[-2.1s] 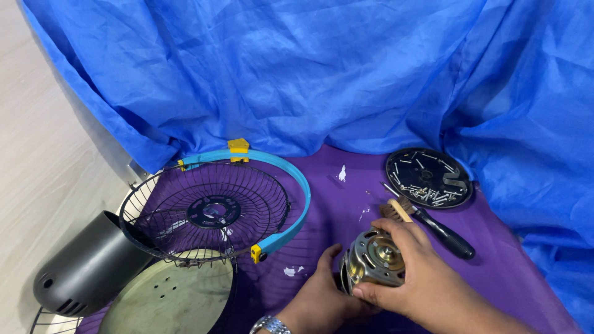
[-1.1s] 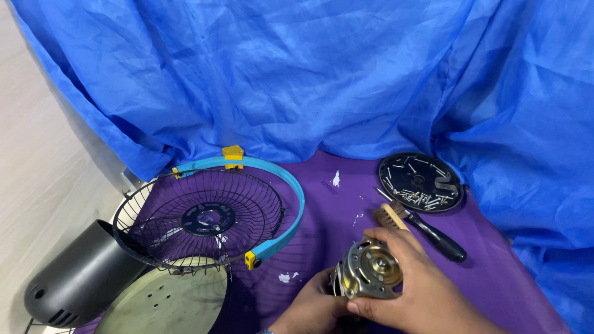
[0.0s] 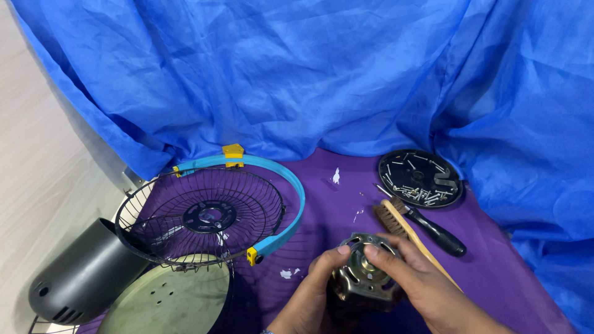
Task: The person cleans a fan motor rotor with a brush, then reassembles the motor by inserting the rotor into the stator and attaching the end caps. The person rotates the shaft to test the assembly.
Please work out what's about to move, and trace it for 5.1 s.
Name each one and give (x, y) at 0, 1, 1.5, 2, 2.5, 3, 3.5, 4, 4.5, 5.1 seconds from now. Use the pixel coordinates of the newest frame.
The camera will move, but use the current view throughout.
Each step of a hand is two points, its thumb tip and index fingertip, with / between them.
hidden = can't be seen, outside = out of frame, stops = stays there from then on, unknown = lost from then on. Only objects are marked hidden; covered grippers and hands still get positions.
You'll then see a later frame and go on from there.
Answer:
metal fan motor with end caps: (365, 276) (367, 273) (369, 276) (393, 244) (452, 217) (404, 217) (398, 222) (392, 221) (397, 239) (416, 244)
left hand: (344, 248)/(362, 255) (358, 261)/(344, 260) (361, 264)/(345, 261) (395, 248)/(352, 222) (408, 244)/(383, 168) (401, 240)/(373, 193) (381, 228)/(387, 209) (398, 234)/(379, 204) (404, 254)/(375, 224) (413, 293)/(376, 229)
right hand: (375, 249)/(374, 246) (378, 243)/(357, 267) (383, 247)/(370, 258) (424, 214)/(395, 225) (481, 208)/(442, 215) (453, 192)/(407, 203) (455, 256)/(409, 165) (423, 188)/(411, 190) (420, 196)/(400, 224) (442, 197)/(401, 224)

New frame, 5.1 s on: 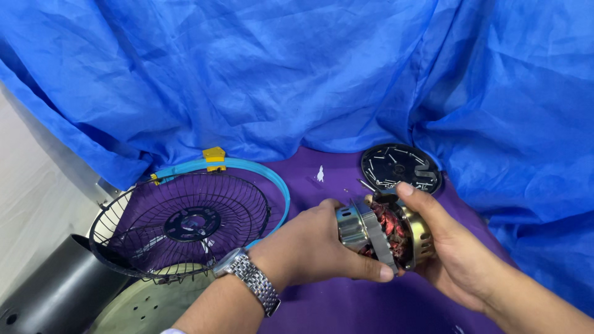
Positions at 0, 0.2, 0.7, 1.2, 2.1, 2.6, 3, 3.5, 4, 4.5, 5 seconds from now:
metal fan motor with end caps: (383, 233) (383, 229) (382, 225) (383, 224) (402, 215) (406, 216) (394, 230) (388, 231) (381, 241) (390, 231) (385, 227)
left hand: (382, 278)/(346, 222) (394, 261)/(380, 244) (370, 197)/(387, 223) (348, 172)/(384, 220) (371, 163)/(355, 203) (352, 195)/(352, 190) (344, 197)/(354, 205) (337, 188)/(339, 210) (338, 199)/(328, 202) (382, 213)/(355, 227) (380, 192)/(353, 213)
right hand: (404, 187)/(370, 216) (403, 178)/(362, 211) (402, 177)/(375, 206) (441, 146)/(384, 189) (424, 162)/(412, 180) (429, 168)/(387, 177) (417, 167)/(378, 181) (384, 197)/(366, 195) (380, 200)/(367, 203) (398, 191)/(387, 197) (390, 179)/(380, 185)

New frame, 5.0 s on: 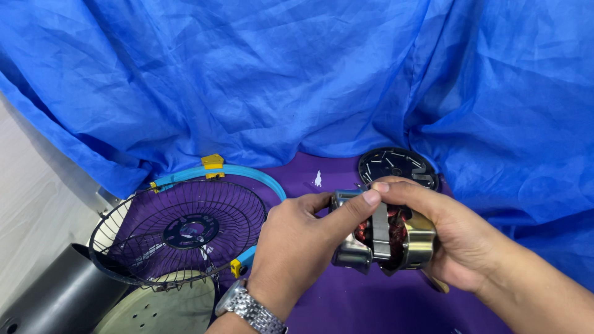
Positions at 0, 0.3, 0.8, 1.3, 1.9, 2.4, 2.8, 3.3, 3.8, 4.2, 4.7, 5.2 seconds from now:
metal fan motor with end caps: (382, 233) (389, 231) (386, 235) (389, 234) (385, 239) (390, 238) (380, 229) (389, 229) (392, 225) (388, 220) (394, 222) (393, 224)
left hand: (375, 198)/(351, 219) (384, 202)/(346, 222) (358, 196)/(336, 215) (382, 245)/(372, 197) (377, 239)/(368, 199) (374, 241)/(357, 194) (360, 215)/(361, 180) (365, 228)/(366, 181) (364, 217)/(366, 179) (362, 218)/(360, 171) (371, 220)/(368, 170) (376, 218)/(373, 175)
right hand: (386, 184)/(377, 191) (398, 184)/(387, 193) (391, 188)/(378, 205) (396, 184)/(375, 203) (390, 198)/(372, 214) (394, 234)/(379, 203) (377, 249)/(375, 178) (386, 241)/(380, 183) (393, 222)/(378, 179) (388, 225)/(375, 174) (394, 203)/(372, 174) (393, 189)/(371, 180)

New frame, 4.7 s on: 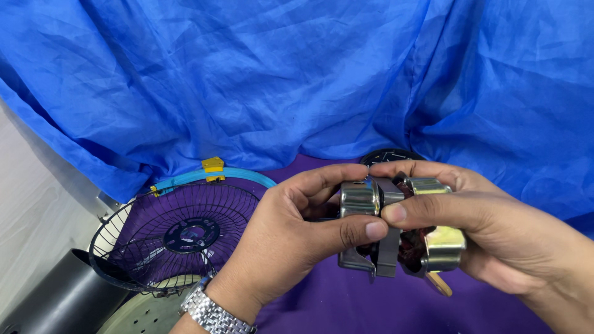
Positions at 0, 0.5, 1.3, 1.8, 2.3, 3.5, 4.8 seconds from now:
metal fan motor with end caps: (397, 227) (396, 230) (399, 232) (391, 214) (380, 265) (369, 253) (371, 271)
left hand: (374, 226)/(371, 176) (379, 224)/(376, 180) (390, 195)/(382, 186) (368, 177)/(375, 178) (335, 247)/(328, 213) (356, 211)/(325, 212) (357, 222)/(348, 235)
right hand: (397, 209)/(375, 179) (396, 195)/(374, 185) (422, 170)/(403, 187) (427, 157)/(392, 178) (394, 220)/(369, 239) (390, 200)/(370, 206) (395, 222)/(372, 250)

